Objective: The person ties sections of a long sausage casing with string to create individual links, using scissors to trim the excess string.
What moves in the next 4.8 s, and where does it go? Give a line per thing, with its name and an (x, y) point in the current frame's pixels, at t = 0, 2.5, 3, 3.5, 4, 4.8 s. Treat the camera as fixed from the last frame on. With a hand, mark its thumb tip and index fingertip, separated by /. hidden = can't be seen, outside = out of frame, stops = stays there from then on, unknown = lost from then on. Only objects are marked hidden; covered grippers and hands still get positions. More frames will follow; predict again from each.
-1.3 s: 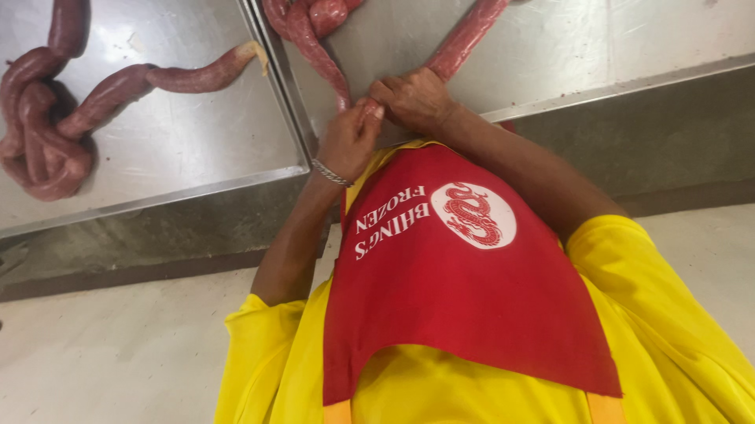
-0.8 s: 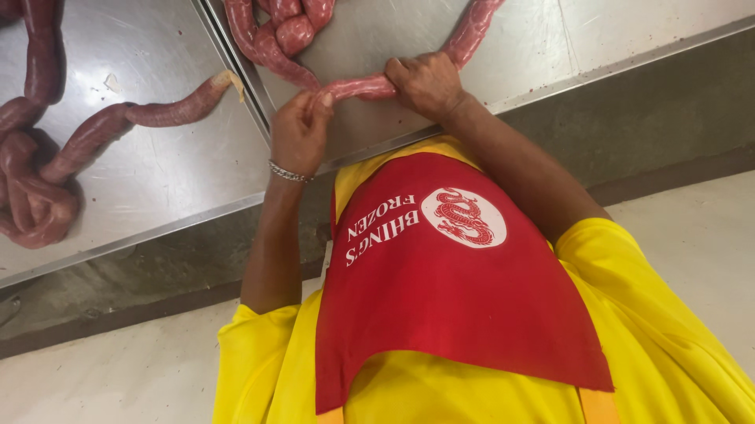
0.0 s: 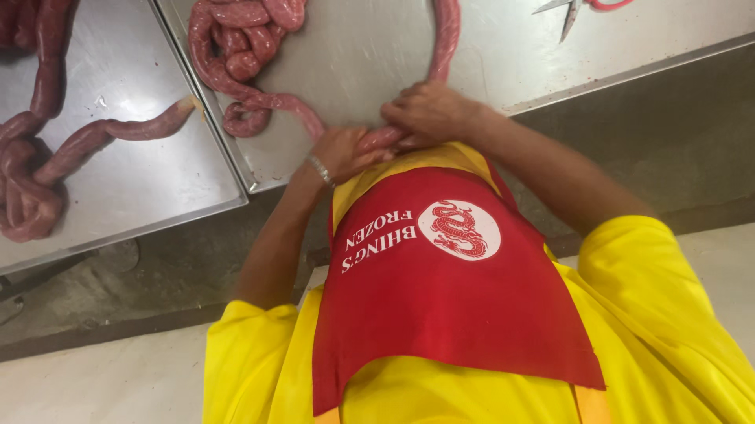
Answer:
long pink sausage: (309, 118) (329, 141) (301, 116) (341, 110) (311, 149) (305, 151)
thin white string: hidden hidden hidden hidden (575, 52) (485, 50)
left hand: (385, 154)/(365, 144) (410, 108)/(388, 96) (381, 118)/(360, 100) (358, 123)/(333, 103) (406, 142)/(380, 125) (392, 113)/(379, 99)
right hand: (396, 146)/(402, 117) (477, 10)/(480, 0) (425, 69)/(432, 51) unknown

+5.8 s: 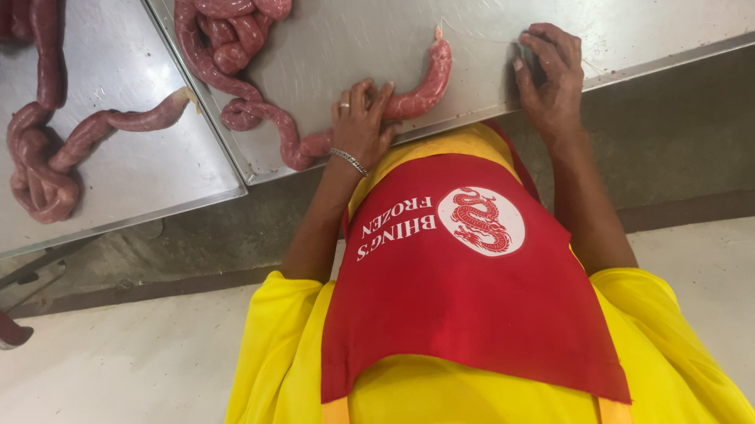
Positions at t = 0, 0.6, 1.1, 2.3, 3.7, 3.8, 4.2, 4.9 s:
long pink sausage: (309, 147) (305, 151) (305, 157) (276, 170) (289, 168) (288, 165) (286, 169) (301, 163)
thin white string: (490, 41) (471, 44) hidden (501, 85) hidden hidden hidden (610, 149)
left hand: (397, 127)/(391, 85) (417, 89)/(430, 92) (401, 78)/(413, 101) (432, 87)/(445, 82) (449, 68)/(453, 71) (451, 59)/(455, 64) (435, 51)/(437, 75) (423, 52)/(441, 73)
right hand: (520, 62)/(522, 39) (485, 68)/(510, 6) (383, 67)/(404, 70) (584, 80)/(609, 41) unknown

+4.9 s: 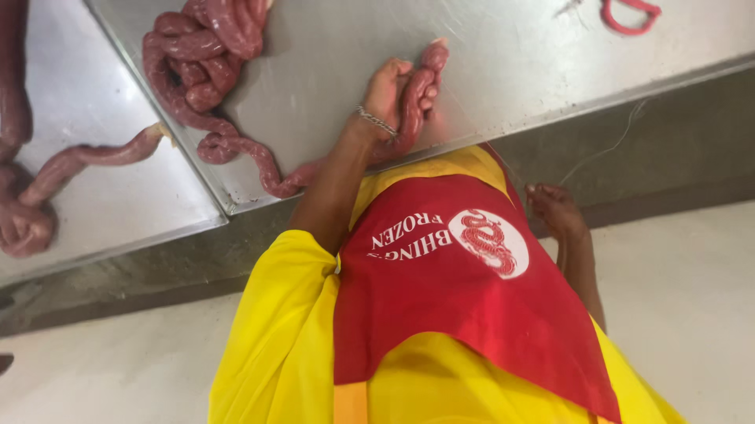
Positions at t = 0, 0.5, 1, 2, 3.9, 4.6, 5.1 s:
long pink sausage: (295, 180) (318, 173) (313, 167) (314, 173) (311, 167) (317, 166) (317, 165)
thin white string: (596, 155) (575, 136) (570, 136) (561, 138) (550, 112) (550, 131) (550, 143)
left hand: (412, 68)/(430, 88) (433, 109)/(415, 76) (406, 80)/(414, 94) (413, 79)/(425, 99) (404, 75)/(416, 107) (411, 81)/(425, 92) (405, 78)/(418, 92)
right hand: (531, 192)/(534, 202) (630, 128)/(612, 121) (455, 29)/(447, 5) (633, 177)/(633, 169) (683, 107)/(663, 97) (597, 95)/(592, 105) (592, 182)/(587, 190)

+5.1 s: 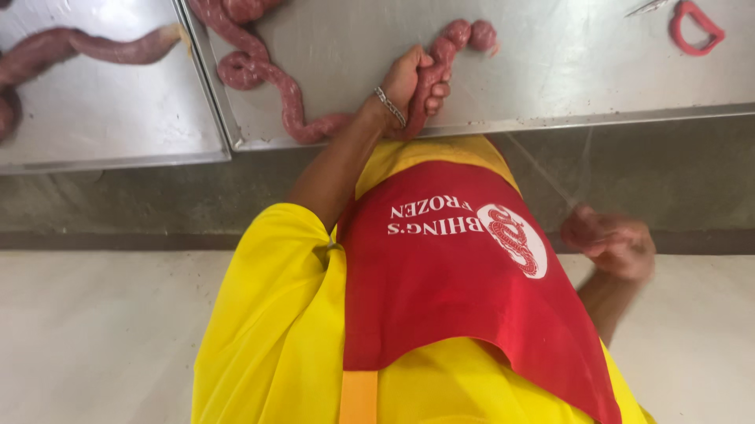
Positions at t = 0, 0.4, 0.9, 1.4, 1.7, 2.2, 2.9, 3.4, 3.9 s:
long pink sausage: (316, 130) (329, 131) (329, 130) (329, 128) (327, 126) (330, 129) (331, 122) (324, 114) (338, 121)
thin white string: (543, 171) (572, 167) (611, 149) (662, 124) (521, 175) (571, 152) (478, 106) (525, 175) (667, 167)
left hand: (433, 67)/(441, 85) (456, 102)/(458, 68) (447, 75)/(447, 93) (445, 65)/(443, 102) (434, 66)/(440, 85) (444, 115)/(433, 66) (428, 68)/(429, 95) (427, 77)/(434, 94) (438, 101)/(424, 81)
right hand: (570, 215)/(564, 221) (613, 189)/(605, 182) (469, 34)/(481, 12) (711, 155)/(696, 147) (588, 202)/(586, 205) (602, 168)/(601, 164) (476, 124)/(473, 114) (555, 227)/(553, 222) (586, 162)/(589, 147)

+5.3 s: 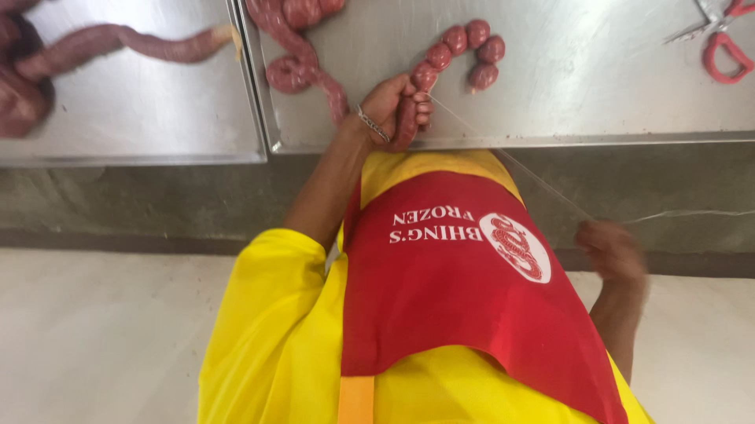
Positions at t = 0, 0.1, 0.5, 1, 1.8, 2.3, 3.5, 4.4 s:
long pink sausage: (336, 104) (334, 100) (344, 116) (352, 116) (359, 95) (360, 92) (365, 93) (352, 97)
thin white string: (531, 174) (533, 218) (547, 208) hidden hidden (494, 124) hidden (478, 143)
left hand: (414, 84)/(417, 94) (415, 84)/(411, 92) (424, 91)/(430, 107) (442, 69)/(447, 76) (443, 99)/(444, 109) (443, 103)/(445, 111) (450, 101)/(449, 109) (447, 87)/(457, 101)
right hand: (585, 229)/(574, 223) (556, 226)/(549, 224) (619, 219)/(613, 227) (454, 104)/(469, 44) (609, 130)/(644, 97) (501, 145)/(497, 99) (496, 58)/(499, 29) (603, 213)/(593, 215)

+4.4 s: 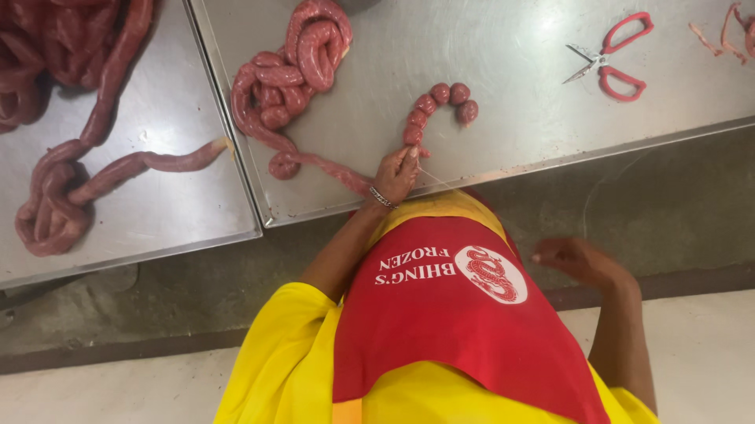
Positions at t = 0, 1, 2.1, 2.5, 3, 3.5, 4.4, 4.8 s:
long pink sausage: (340, 173) (344, 162) (340, 168) (334, 170) (327, 171) (336, 176) (349, 171) (373, 145)
thin white string: (454, 190) hidden (486, 204) (498, 202) (431, 166) (431, 166) (431, 166) hidden
left hand: (415, 151)/(427, 160) (410, 161)/(417, 161) (405, 134)/(410, 147) (392, 134)/(397, 150) (388, 200)/(373, 175) (414, 164)/(398, 147) (340, 188)/(324, 173) unknown
right hand: (580, 229)/(574, 233) (435, 143)/(408, 106) (579, 236)/(572, 237) (573, 242)/(578, 258) (520, 117)/(555, 79) (463, 53)/(457, 40) (377, 174)/(378, 163) (391, 184)/(398, 177)

